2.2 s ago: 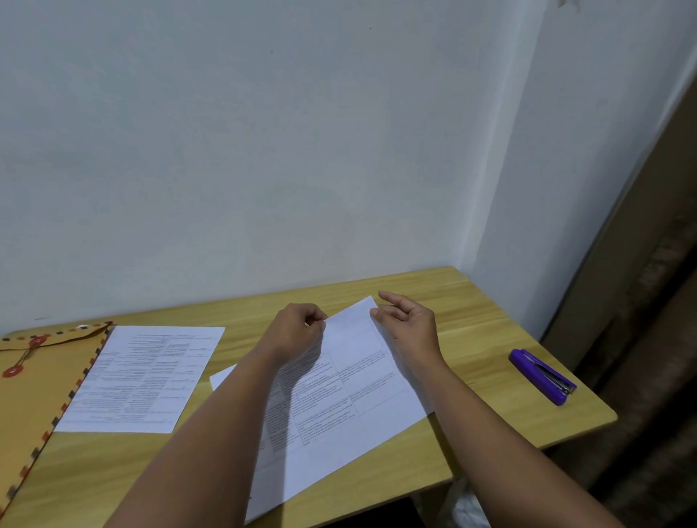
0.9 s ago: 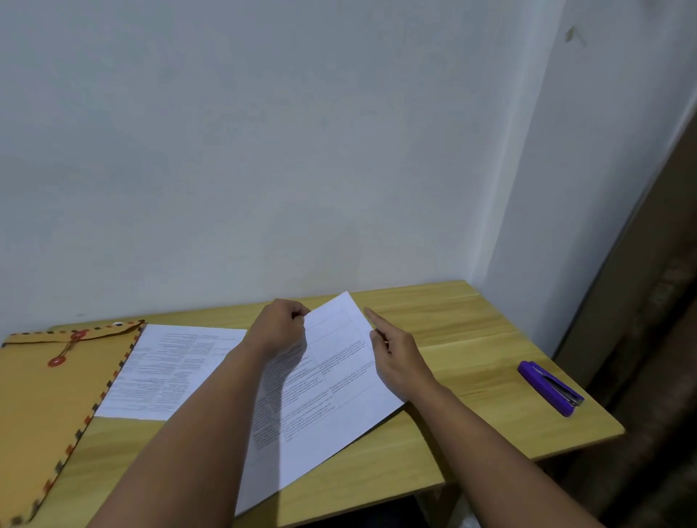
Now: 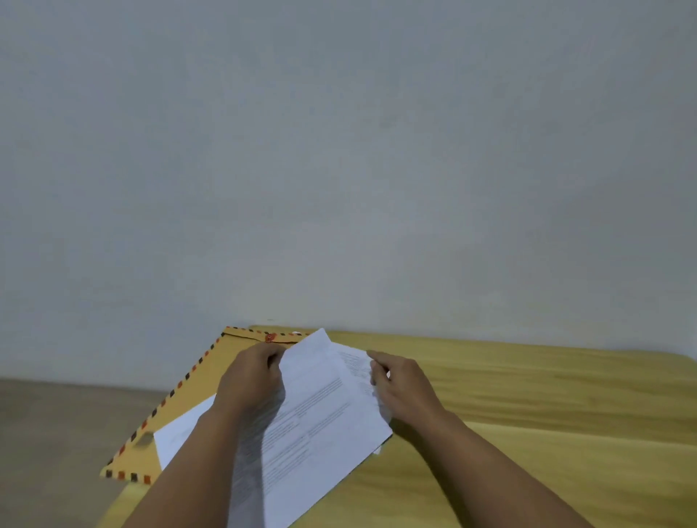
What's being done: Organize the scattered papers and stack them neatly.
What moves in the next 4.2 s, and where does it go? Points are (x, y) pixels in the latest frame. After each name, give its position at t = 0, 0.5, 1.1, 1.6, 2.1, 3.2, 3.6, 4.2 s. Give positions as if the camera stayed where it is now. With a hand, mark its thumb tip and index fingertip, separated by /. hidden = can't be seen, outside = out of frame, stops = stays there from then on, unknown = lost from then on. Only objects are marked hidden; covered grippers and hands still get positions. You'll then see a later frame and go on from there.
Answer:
printed paper stack: (285, 430) (273, 435) (269, 439) (346, 436) (401, 439) (406, 448) (420, 455) (455, 448)
printed paper sheet: (362, 372) (364, 394) (409, 398) (534, 411) (613, 430) outside (651, 488) (648, 496)
left hand: (272, 363)/(282, 368) (267, 366)/(281, 360) (271, 365)/(290, 361) (355, 344)/(366, 340) (412, 352)/(423, 355) (418, 362)/(431, 364) (431, 365)/(444, 369) (458, 357)/(473, 366)
right hand: (375, 364)/(366, 352) (360, 386)/(394, 368) (468, 386)/(470, 370) (591, 343)/(578, 340) (680, 366)/(666, 364) (564, 421)/(595, 399) (568, 412)/(589, 377) (646, 458)/outside

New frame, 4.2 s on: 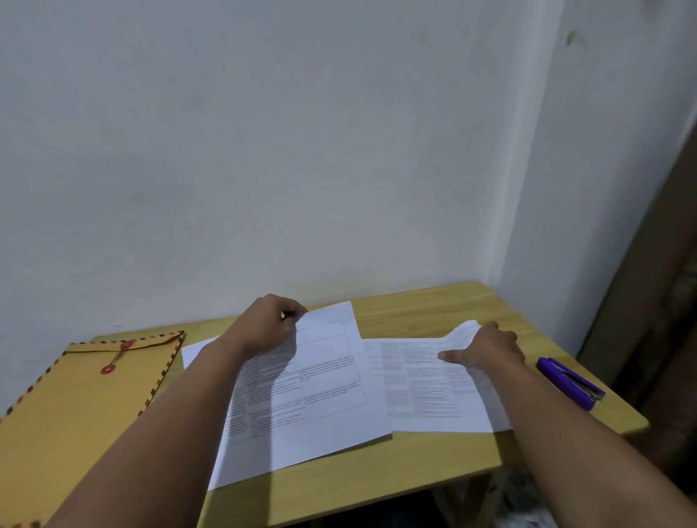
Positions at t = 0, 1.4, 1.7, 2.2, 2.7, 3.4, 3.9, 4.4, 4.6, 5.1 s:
printed paper stack: (289, 392) (308, 390) (305, 374) (302, 371) (304, 371) (314, 392) (308, 398) stops
left hand: (286, 315)/(301, 321) (296, 318)/(315, 317) (292, 301)/(312, 299) (290, 299)/(311, 298) (301, 305)/(295, 315) (307, 324)/(302, 329) (311, 338)/(311, 342) (316, 339)/(318, 340) (318, 340)/(320, 337) (315, 341)/(321, 330)
right hand: (436, 357)/(491, 339) (358, 305)/(348, 306) (351, 288)/(343, 288) (348, 293)/(340, 289) (351, 292)/(342, 290) (363, 335)/(355, 317) (359, 350)/(354, 324) (358, 330)/(357, 327) (357, 325)/(357, 332) (358, 336)/(357, 332)

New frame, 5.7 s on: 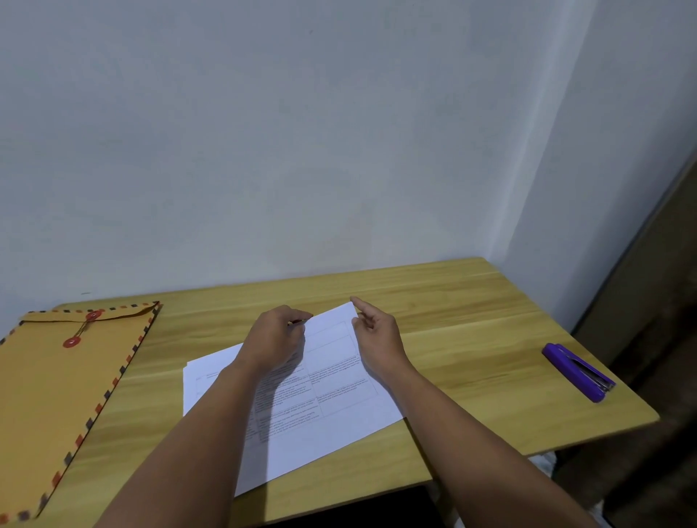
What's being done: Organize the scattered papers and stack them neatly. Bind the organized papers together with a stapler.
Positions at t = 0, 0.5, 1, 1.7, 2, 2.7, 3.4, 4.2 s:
printed paper stack: (292, 394) (287, 389) (286, 390) (276, 394) (271, 396) (281, 409) (285, 407) (287, 408)
purple stapler: (577, 371) (577, 371) (577, 371) (577, 371) (577, 371) (469, 320) (380, 330) (368, 330)
left hand: (296, 324)/(310, 318) (289, 316)/(304, 310) (295, 314)/(312, 309) (283, 319)/(301, 314) (292, 327)/(303, 331) (307, 348)/(326, 338) (310, 340)/(324, 332) (312, 338)/(322, 335)
right hand: (358, 321)/(353, 300) (356, 325)/(336, 296) (355, 326)/(340, 297) (370, 359)/(345, 349) (422, 374)/(415, 356) (467, 316)/(468, 311) (368, 344)/(377, 330) (352, 339)/(358, 337)

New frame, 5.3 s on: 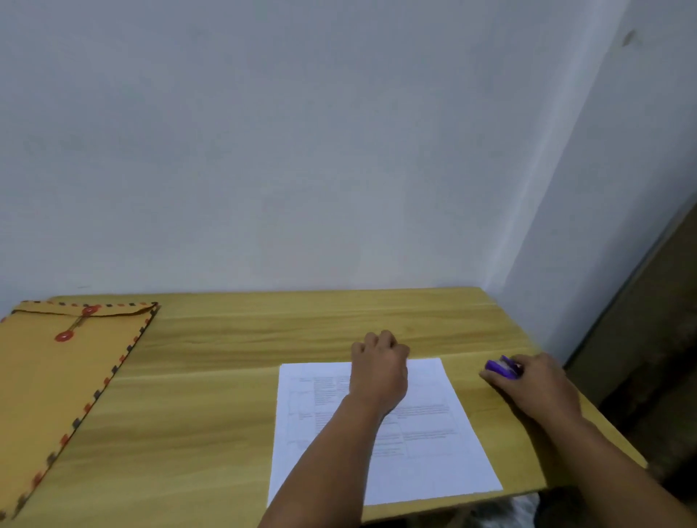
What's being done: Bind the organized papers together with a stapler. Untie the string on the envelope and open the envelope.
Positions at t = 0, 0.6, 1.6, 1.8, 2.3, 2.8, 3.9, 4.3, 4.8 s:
printed paper stack: (379, 430) (372, 395) stops
yellow string-tie envelope: (54, 392) outside (31, 454) (53, 435) (8, 431) outside outside (16, 428) (7, 444)
left hand: (396, 366)/(404, 363) (29, 370)/(25, 358) (118, 357)/(120, 333) (114, 368)/(127, 340) (114, 370)/(129, 342) (105, 370)/(119, 338) stops
right hand: (480, 370)/(507, 371) (133, 357)/(141, 335) (169, 351)/(173, 355) (160, 349)/(183, 347) (174, 326)/(189, 328) (129, 337)/(131, 342) (166, 344)/(165, 351) (168, 306)/(168, 315) (176, 358)/(188, 350)

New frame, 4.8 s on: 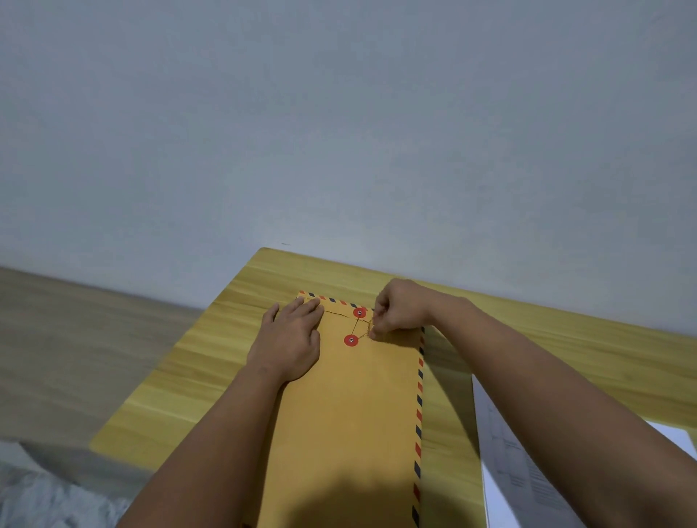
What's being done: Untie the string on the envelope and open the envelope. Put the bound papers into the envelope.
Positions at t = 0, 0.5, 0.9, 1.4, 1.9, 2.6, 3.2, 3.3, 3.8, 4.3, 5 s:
printed paper stack: (544, 474) (544, 474) (544, 474) (544, 474) (544, 474) (599, 492) (595, 489) (591, 465) (640, 344) (581, 352) (553, 341)
yellow string-tie envelope: (345, 412) (344, 413) (344, 412) (345, 401) (334, 339) (323, 352) (326, 347) (326, 345) (325, 344) (329, 339) (353, 344)
left hand: (313, 327)/(321, 302) (313, 327)/(321, 301) (308, 332)/(320, 316) (323, 329)/(334, 297) (432, 346)/(393, 320) (446, 391)/(406, 349) (430, 364)/(433, 352) (430, 367)/(429, 350) (428, 379)/(430, 353) (431, 381)/(428, 337) (463, 371)/(460, 342)
right hand: (369, 334)/(378, 328) (340, 356)/(348, 359) (374, 278)/(375, 283) (386, 304)/(382, 310) (458, 349)/(465, 351) (648, 479)/outside (684, 471)/(694, 462) (692, 440)/(672, 390) outside (679, 324)/(660, 273) (624, 322)/(611, 279)

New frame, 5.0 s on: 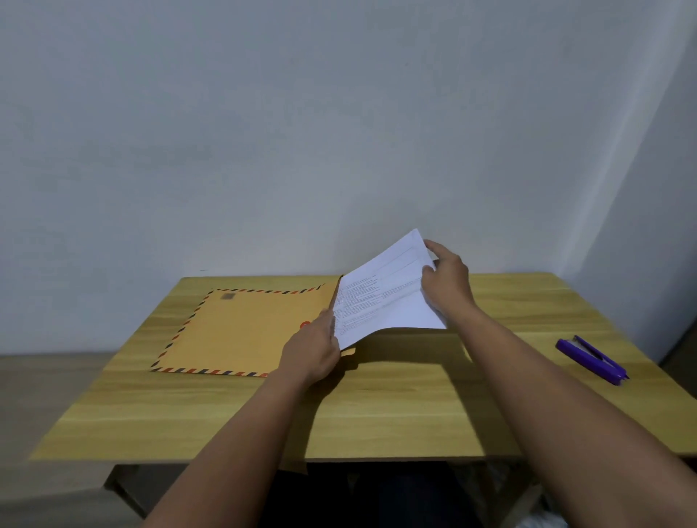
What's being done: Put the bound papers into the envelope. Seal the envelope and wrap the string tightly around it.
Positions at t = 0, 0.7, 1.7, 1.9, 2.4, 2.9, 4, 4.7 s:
printed paper stack: (383, 292) (360, 313) (342, 306) (341, 321) (339, 325) (336, 306) hidden hidden
yellow string-tie envelope: (248, 331) (238, 328) (246, 333) (243, 334) (248, 332) (262, 327) (358, 378) (366, 391)
left hand: (337, 331)/(336, 312) (319, 334)/(322, 324) (329, 325)/(331, 320) (324, 341)/(328, 337) (322, 347)/(318, 338) (329, 330)/(334, 310) (354, 325)/(349, 295) (346, 339)/(332, 329)
right hand: (435, 269)/(426, 242) (390, 299)/(385, 268) (349, 319)/(348, 310) (354, 326)/(348, 326) (361, 325)/(359, 317) (340, 325)/(330, 324) (404, 309)/(396, 298) (450, 244)/(446, 238)

